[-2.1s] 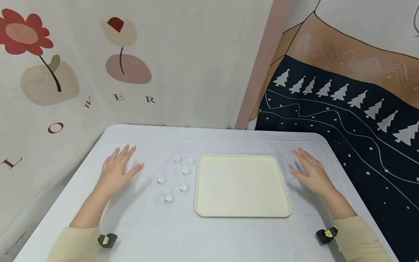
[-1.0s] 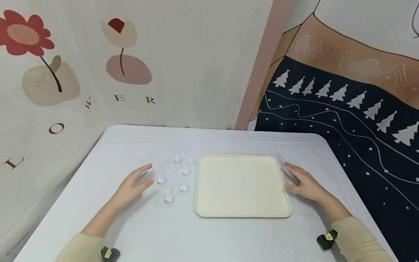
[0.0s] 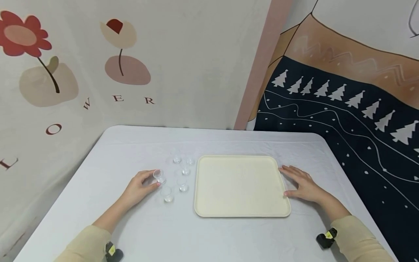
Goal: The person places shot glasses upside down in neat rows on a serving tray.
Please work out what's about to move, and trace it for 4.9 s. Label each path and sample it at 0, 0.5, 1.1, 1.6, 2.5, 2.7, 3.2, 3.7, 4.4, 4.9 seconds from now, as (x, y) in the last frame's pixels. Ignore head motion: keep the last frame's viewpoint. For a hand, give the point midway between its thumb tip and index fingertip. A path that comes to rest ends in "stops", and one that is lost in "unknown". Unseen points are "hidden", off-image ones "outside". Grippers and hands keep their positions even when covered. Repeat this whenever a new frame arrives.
clear shot glass: (159, 176) (158, 176) (155, 174) (150, 167) (164, 166) (173, 166) (196, 170) (214, 170) (237, 170) (247, 168)
left hand: (153, 178) (155, 179) (151, 178) (146, 171) (160, 171) (168, 172) (191, 177) (211, 175) (232, 175) (241, 172)

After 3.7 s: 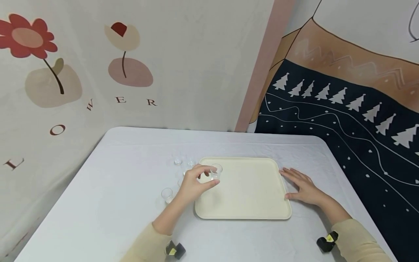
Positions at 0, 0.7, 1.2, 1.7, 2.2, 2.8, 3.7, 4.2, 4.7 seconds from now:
clear shot glass: (215, 172) (238, 171) (248, 170) (255, 168) (262, 166) (265, 172) (274, 178) stops
left hand: (212, 176) (233, 176) (241, 173) (250, 171) (255, 167) (263, 168) (275, 175) stops

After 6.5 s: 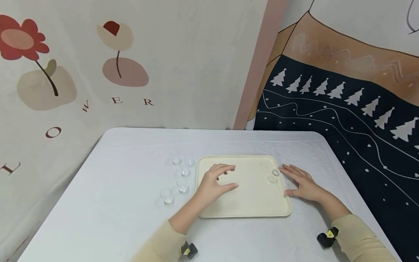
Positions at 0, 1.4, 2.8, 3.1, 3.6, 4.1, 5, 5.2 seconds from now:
clear shot glass: (168, 196) (168, 196) (166, 196) (166, 196) (169, 193) (183, 188) (215, 174) (220, 171)
left hand: (231, 177) (171, 188) (162, 200) (162, 201) (166, 198) (181, 193) (208, 178) (213, 175)

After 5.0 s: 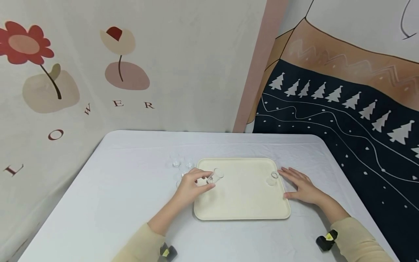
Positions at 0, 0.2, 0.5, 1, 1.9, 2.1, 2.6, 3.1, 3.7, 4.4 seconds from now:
clear shot glass: (215, 176) (219, 173) (225, 174) (233, 173) (256, 176) (259, 178) stops
left hand: (208, 180) (212, 177) (217, 172) (231, 168) (256, 172) (258, 174) (259, 175) (258, 173) (242, 171) (219, 174)

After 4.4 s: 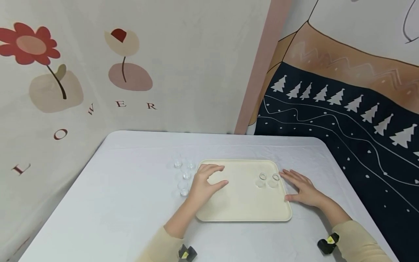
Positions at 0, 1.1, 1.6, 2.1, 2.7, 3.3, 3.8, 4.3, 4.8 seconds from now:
clear shot glass: (183, 188) (183, 188) (183, 188) (183, 188) (185, 186) (199, 178) (214, 172) (228, 169) (236, 172)
left hand: (221, 175) (179, 181) (178, 186) (179, 191) (181, 190) (191, 182) (205, 175) (220, 169) (233, 168)

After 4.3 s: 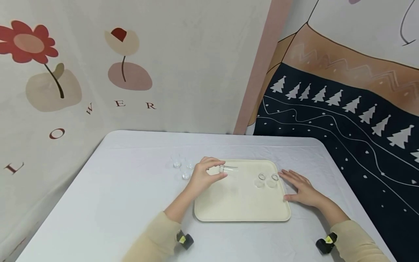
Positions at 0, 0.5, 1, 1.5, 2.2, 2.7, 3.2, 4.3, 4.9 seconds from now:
clear shot glass: (228, 170) (236, 172) (245, 177) (249, 180) stops
left hand: (220, 169) (233, 168) (243, 173) (247, 177) (246, 177) (243, 174) (225, 174) (182, 167) (180, 170)

